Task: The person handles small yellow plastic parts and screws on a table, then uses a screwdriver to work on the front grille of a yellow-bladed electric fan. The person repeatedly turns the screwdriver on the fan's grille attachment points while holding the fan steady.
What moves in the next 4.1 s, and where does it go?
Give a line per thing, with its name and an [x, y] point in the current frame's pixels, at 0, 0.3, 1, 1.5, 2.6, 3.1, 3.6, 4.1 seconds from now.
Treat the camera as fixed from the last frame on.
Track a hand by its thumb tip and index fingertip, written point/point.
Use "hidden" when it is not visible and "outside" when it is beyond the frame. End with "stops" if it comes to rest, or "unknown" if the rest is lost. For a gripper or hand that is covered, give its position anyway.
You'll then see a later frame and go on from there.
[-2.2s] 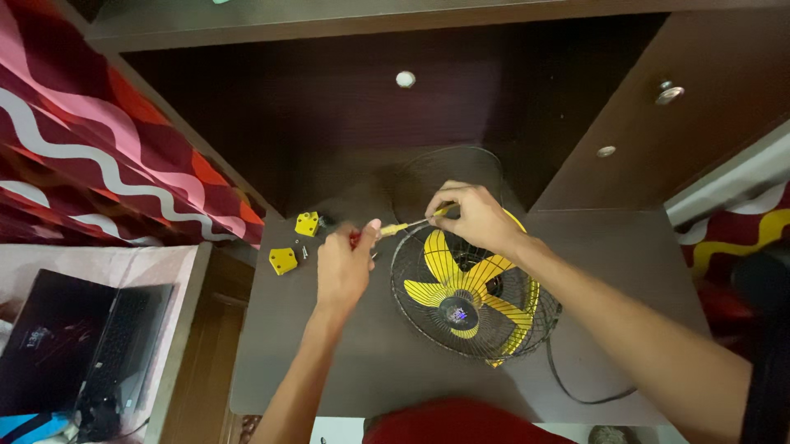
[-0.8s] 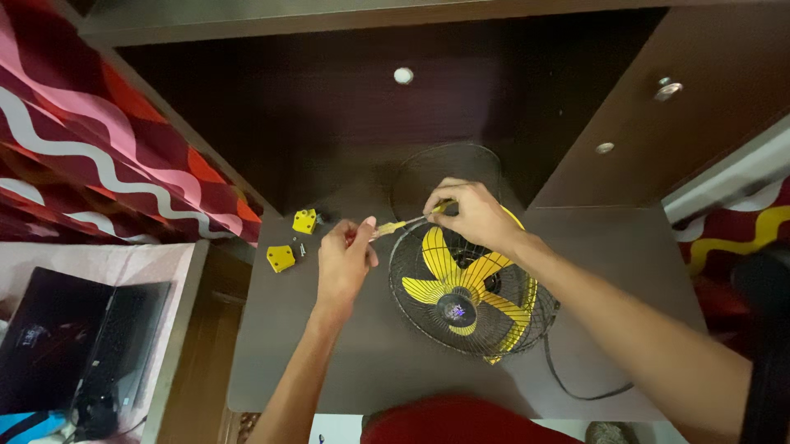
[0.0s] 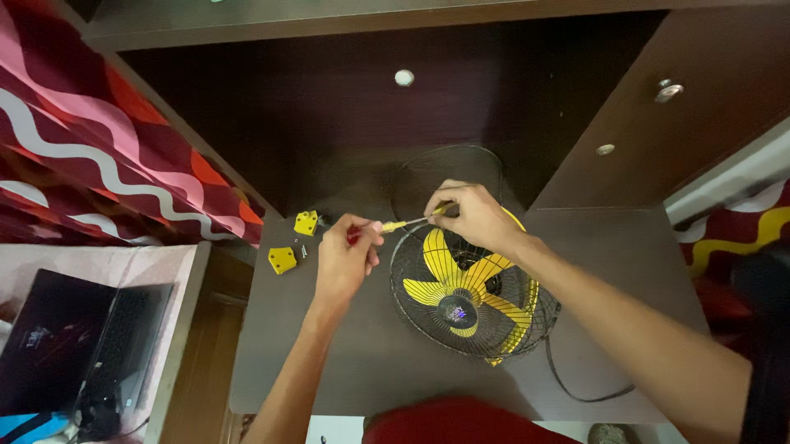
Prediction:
left hand: [378, 225]/[377, 231] [375, 218]/[374, 229] [385, 228]/[380, 233] [373, 217]/[372, 251] [384, 220]/[374, 238] [381, 226]/[364, 223] [376, 229]/[368, 222] [378, 224]/[371, 237]

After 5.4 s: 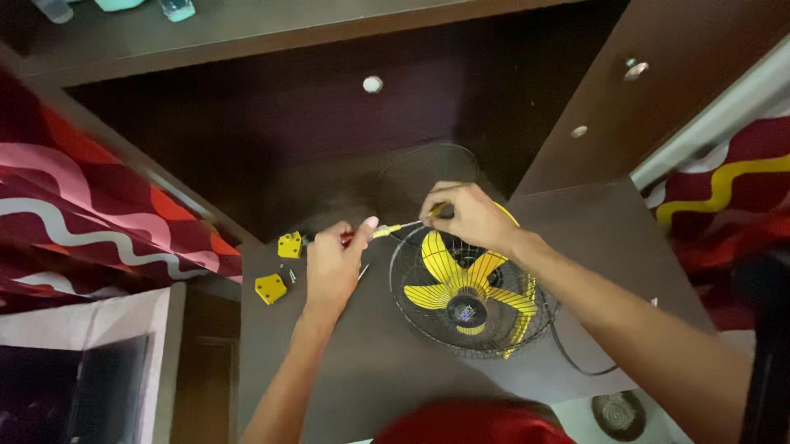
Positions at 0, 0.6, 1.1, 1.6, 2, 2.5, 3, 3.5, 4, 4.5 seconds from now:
left hand: [373, 223]/[360, 250] [367, 216]/[359, 238] [370, 225]/[358, 222] [370, 225]/[351, 220] [369, 221]/[361, 239] [374, 240]/[358, 236] [369, 233]/[362, 265] [374, 239]/[359, 240] [370, 233]/[358, 240] [375, 229]/[363, 254]

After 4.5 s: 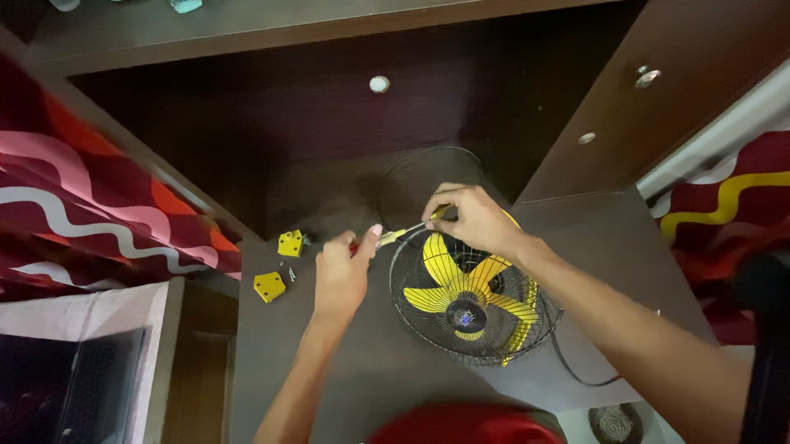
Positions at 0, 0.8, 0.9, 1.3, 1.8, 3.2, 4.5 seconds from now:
left hand: [377, 229]/[364, 254] [380, 233]/[373, 255] [383, 237]/[370, 246] [386, 244]/[381, 247] [377, 241]/[369, 234] [385, 239]/[373, 238] [403, 250]/[390, 252]

